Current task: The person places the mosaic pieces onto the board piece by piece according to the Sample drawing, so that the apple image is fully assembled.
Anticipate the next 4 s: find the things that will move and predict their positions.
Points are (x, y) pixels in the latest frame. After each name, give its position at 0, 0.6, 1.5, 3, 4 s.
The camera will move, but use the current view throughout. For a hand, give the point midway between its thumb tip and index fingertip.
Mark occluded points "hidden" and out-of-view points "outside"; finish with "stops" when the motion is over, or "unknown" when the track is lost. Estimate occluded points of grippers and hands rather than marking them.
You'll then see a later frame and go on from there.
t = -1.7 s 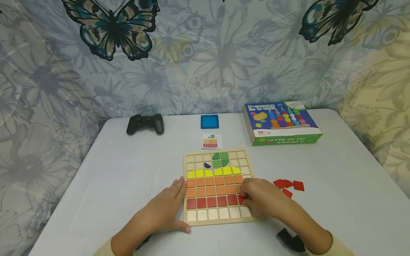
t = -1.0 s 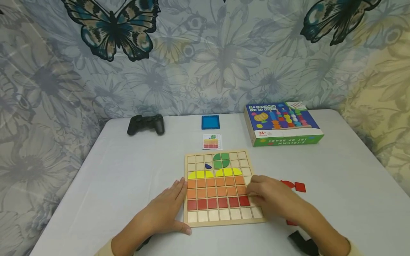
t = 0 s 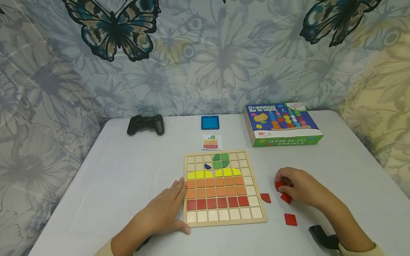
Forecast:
red quarter-circle tile: (265, 198) (264, 197) (202, 214) (192, 216) (192, 216)
red square tile: (279, 186) (278, 185) (277, 185) (277, 185) (263, 189)
right hand: (282, 189) (269, 203) (210, 218) (221, 223) (268, 194)

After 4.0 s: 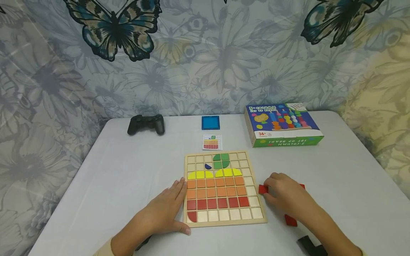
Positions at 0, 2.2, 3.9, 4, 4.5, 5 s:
red square tile: (263, 189) (203, 216) stops
red square tile: (291, 220) (291, 220) (225, 215) stops
red square tile: (288, 198) (288, 198) (288, 198) (287, 198) (285, 197) (242, 200)
right hand: (269, 194) (298, 220) (244, 212) (257, 206) (290, 202) (246, 204)

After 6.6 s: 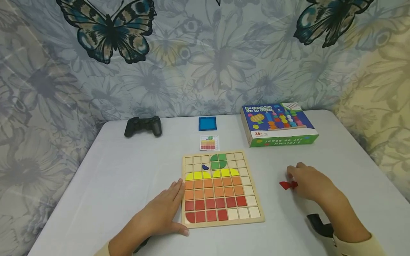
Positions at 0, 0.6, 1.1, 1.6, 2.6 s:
red square tile: hidden (278, 184) (231, 212) stops
red quarter-circle tile: (285, 185) (272, 188) (272, 187) (272, 187) hidden

